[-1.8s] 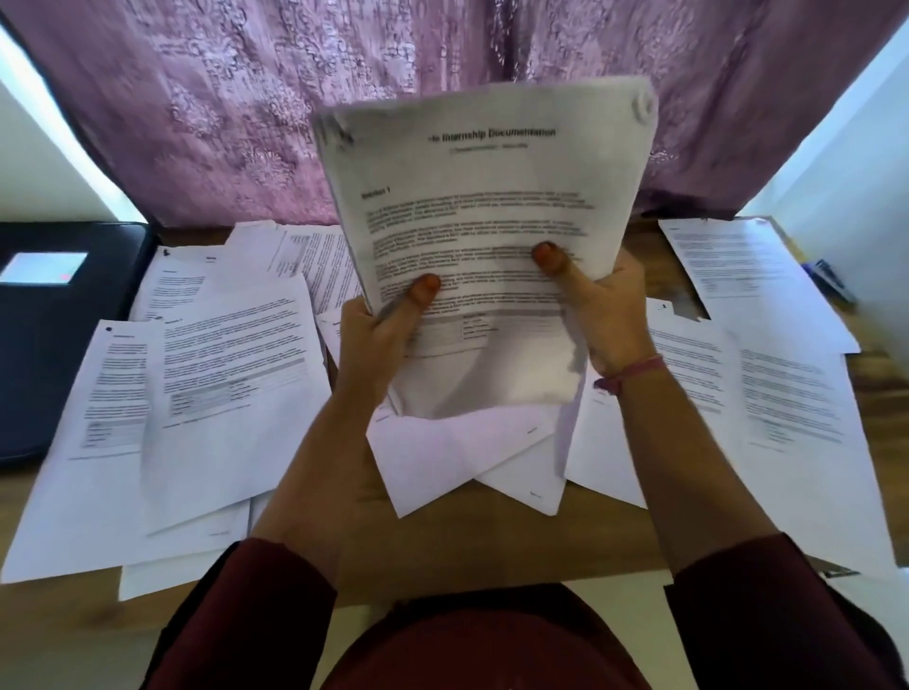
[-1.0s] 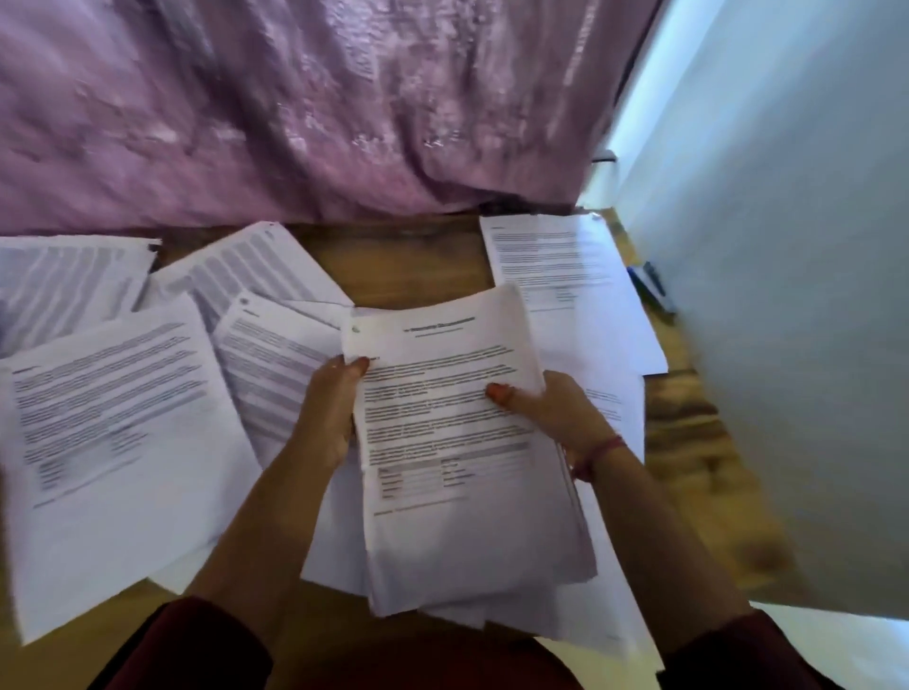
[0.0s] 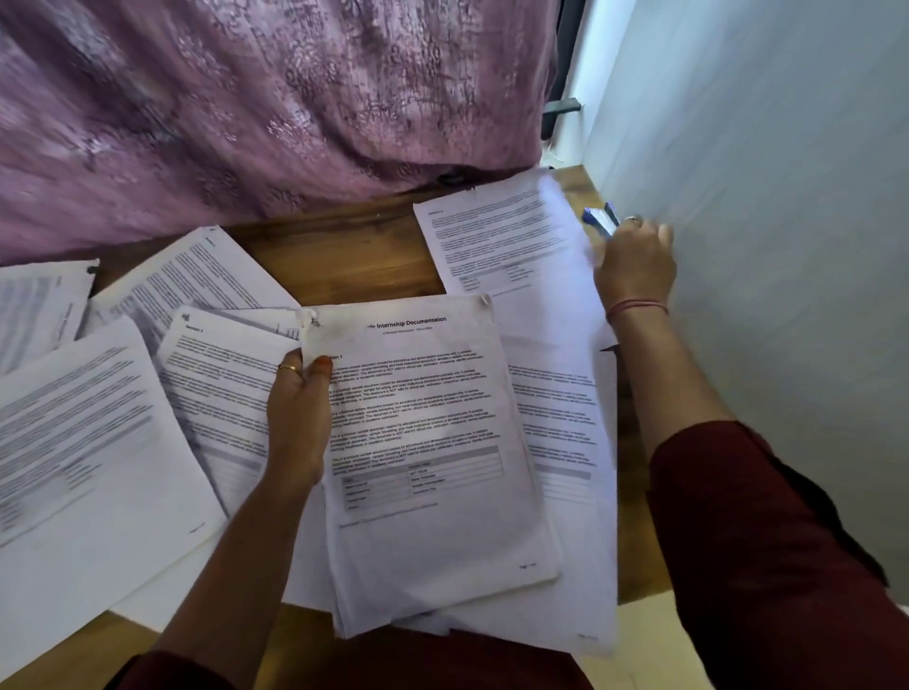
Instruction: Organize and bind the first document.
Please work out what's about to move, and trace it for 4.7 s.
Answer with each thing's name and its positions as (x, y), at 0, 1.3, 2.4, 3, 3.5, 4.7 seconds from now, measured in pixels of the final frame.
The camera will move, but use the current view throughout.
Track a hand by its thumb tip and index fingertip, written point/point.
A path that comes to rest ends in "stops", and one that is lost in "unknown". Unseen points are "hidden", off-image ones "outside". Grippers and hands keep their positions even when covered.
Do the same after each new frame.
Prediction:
internship document paper stack: (429, 455) (141, 543) (139, 533) (136, 532) (119, 535) (115, 532)
small blue and silver stapler: (605, 225) (116, 335) (105, 361) (84, 382) (85, 392) (52, 390)
left hand: (322, 353)/(326, 341) (35, 449)/(42, 441) (46, 456)/(72, 444) (50, 459)/(69, 447) (35, 460)/(65, 446) (52, 434)/(75, 444)
right hand: (631, 241)/(633, 225) (108, 329)/(118, 321) (105, 355)/(92, 339) (80, 374)/(56, 354) (62, 377)/(56, 367) (8, 427)/(10, 408)

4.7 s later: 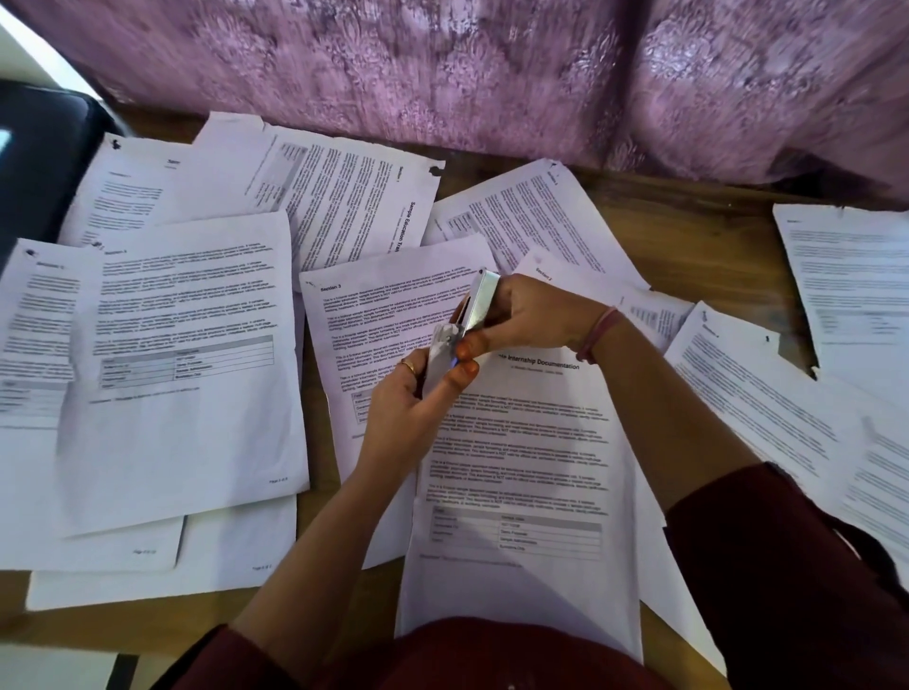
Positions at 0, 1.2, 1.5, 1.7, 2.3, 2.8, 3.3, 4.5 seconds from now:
internship document paper stack: (523, 484) (521, 485) (522, 489) (522, 485) (524, 492) (543, 498) (765, 513) (865, 488)
small blue and silver stapler: (474, 313) (468, 312) (465, 309) (477, 281) (563, 246) (709, 309) outside outside
left hand: (473, 361)/(460, 370) (466, 360)/(447, 380) (465, 375)/(459, 364) (456, 364)/(458, 358) (452, 383)/(463, 389) (443, 423)/(461, 412) (689, 431)/(696, 416) (801, 411)/(792, 384)
right hand: (449, 343)/(433, 318) (445, 341)/(432, 315) (443, 326)/(434, 313) (456, 290)/(451, 286) (541, 244)/(546, 244) (665, 310)/(674, 322) outside outside

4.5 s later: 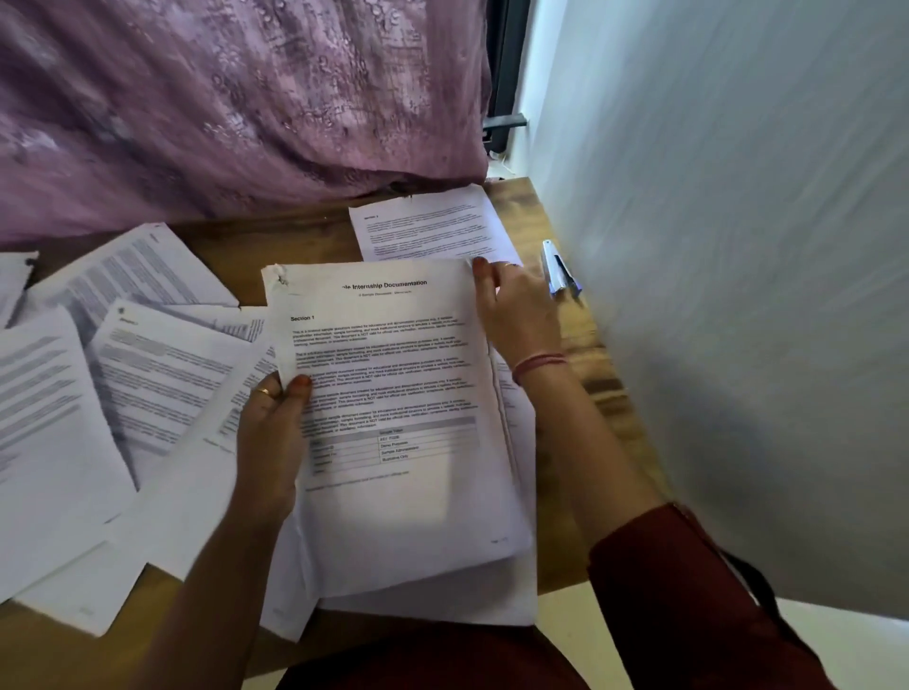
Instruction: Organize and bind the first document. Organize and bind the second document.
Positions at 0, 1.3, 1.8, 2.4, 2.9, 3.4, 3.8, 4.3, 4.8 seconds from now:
internship document paper stack: (398, 420) outside outside outside outside outside stops
left hand: (301, 373)/(304, 352) outside outside outside outside outside outside outside outside
right hand: (480, 256)/(485, 281) outside outside outside outside outside outside outside outside

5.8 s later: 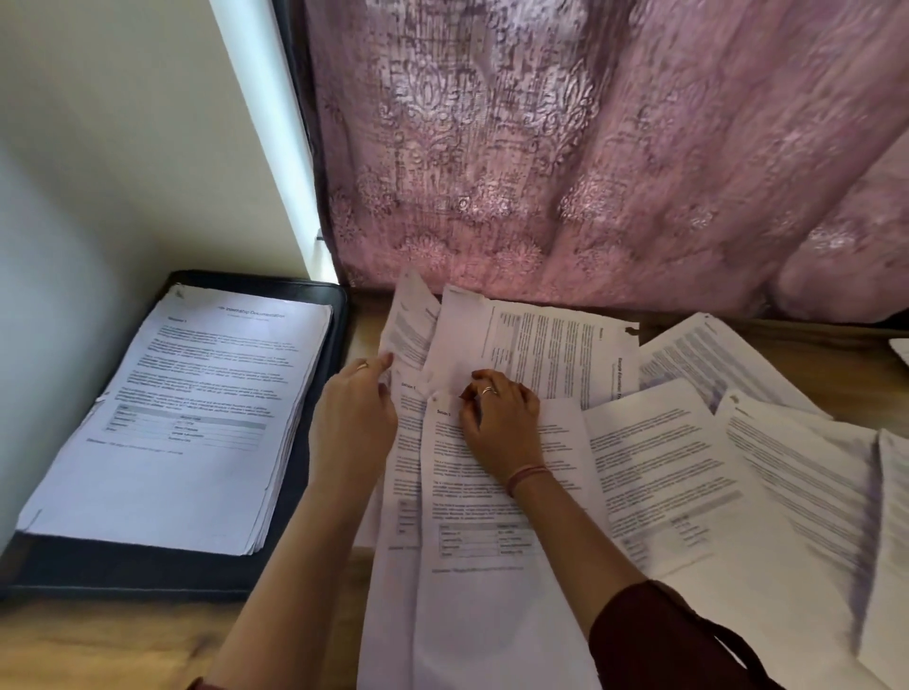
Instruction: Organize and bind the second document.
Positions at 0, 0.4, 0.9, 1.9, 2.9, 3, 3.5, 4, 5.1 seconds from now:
health report title page: (405, 339) (472, 288) (519, 377) (804, 592) (831, 491) (851, 499) (866, 552) (851, 546) outside
printed sheet headed Section 2: (802, 491) (802, 491) (802, 491) (802, 491) (802, 491) (802, 491) (774, 455) (784, 414) outside
left hand: (391, 375)/(387, 344) (417, 371)/(417, 305) (468, 372)/(493, 308) (703, 546)/(734, 512) (743, 485)/(755, 465) (755, 502)/(780, 487) (765, 532)/(784, 530) (750, 493)/(747, 462) outside
right hand: (466, 400)/(467, 395) (470, 397)/(473, 390) (588, 376)/(575, 355) (861, 499)/(844, 484) (736, 368)/(761, 341) (743, 365)/(759, 342) (791, 411)/(781, 403) (808, 408)/(794, 392) outside

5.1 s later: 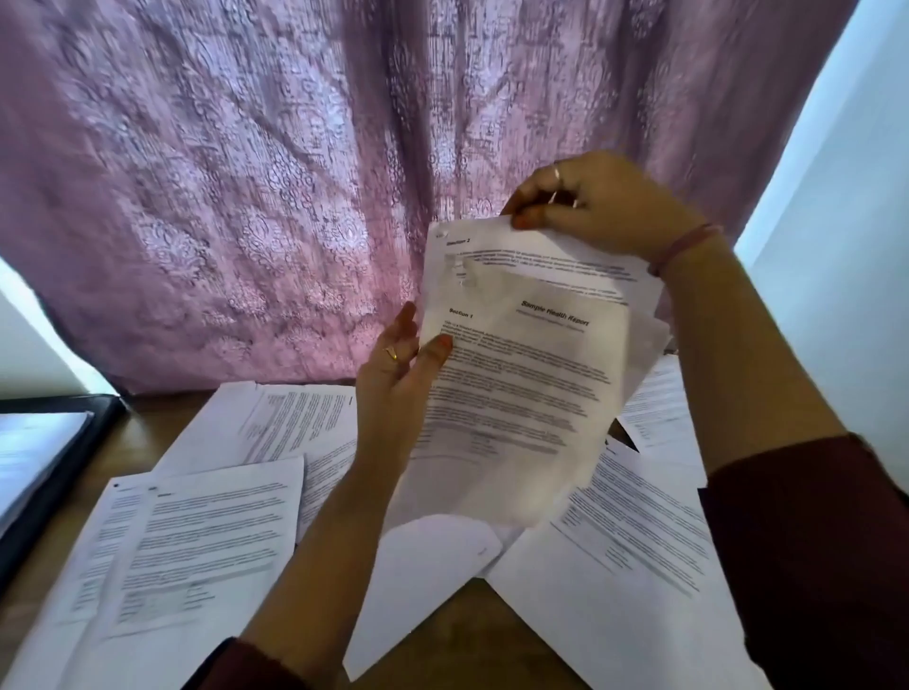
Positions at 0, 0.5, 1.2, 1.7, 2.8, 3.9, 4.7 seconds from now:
health report title page: (504, 398) (487, 430) (441, 564) (447, 544) (481, 515) (419, 672) (354, 632)
printed sheet headed Section 2: (547, 292) (495, 418) hidden hidden hidden hidden hidden
printed sheet with marked corner: (427, 405) (427, 405) (427, 405) (434, 409) (474, 288) (430, 654) hidden
printed sheet with text and table: (405, 569) (405, 569) (405, 569) (405, 569) (405, 569) (405, 569) (328, 453)
left hand: (444, 342)/(438, 309) (411, 350)/(411, 351) (384, 496)/(387, 495) (394, 493)/(393, 501) (376, 453)/(385, 445) (339, 578)/(344, 574) (287, 561)/(294, 563)
right hand: (517, 221)/(504, 211) (484, 263)/(475, 266) (435, 449)/(433, 455) (452, 401)/(477, 392) (508, 205)/(499, 200) (402, 500)/(405, 516) (397, 461)/(425, 430)

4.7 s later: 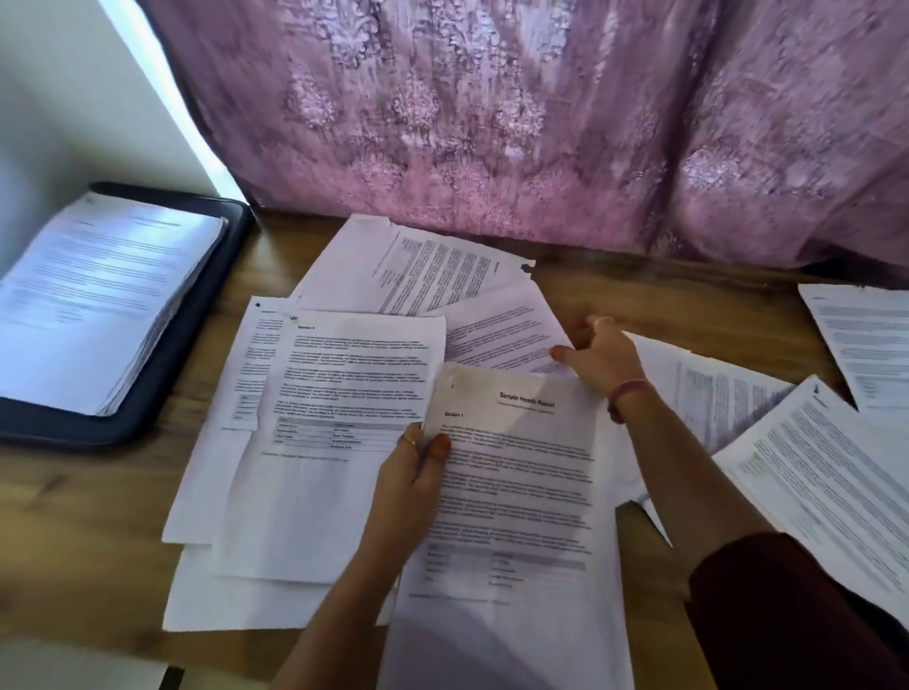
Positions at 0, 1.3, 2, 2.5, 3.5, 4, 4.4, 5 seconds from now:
health report title page: (511, 526) (486, 479) (467, 468) (463, 472) (434, 524) (439, 507) (477, 527) (721, 555)
printed sheet with text and table: (504, 334) (517, 324) (527, 352) stops
printed sheet with text and table: (334, 438) (334, 438) (334, 438) (334, 438) (391, 370) (354, 437) stops
printed sheet with dotted corner: (224, 420) (224, 420) (224, 420) (224, 420) (343, 412) (221, 423) (228, 420) hidden
left hand: (442, 436)/(449, 439) (430, 404)/(432, 382) (412, 406)/(420, 400) (270, 418)/(248, 401) (315, 436)/(305, 425) (178, 396)/(244, 413) (341, 426)/(306, 390) (667, 450)/(678, 463)
right hand: (551, 350)/(584, 320) (494, 320)/(501, 322) (413, 353)/(462, 375) (409, 365)/(426, 371) (359, 378)/(376, 389) (364, 383)/(392, 381) (428, 366)/(462, 377) (702, 364)/(705, 362)

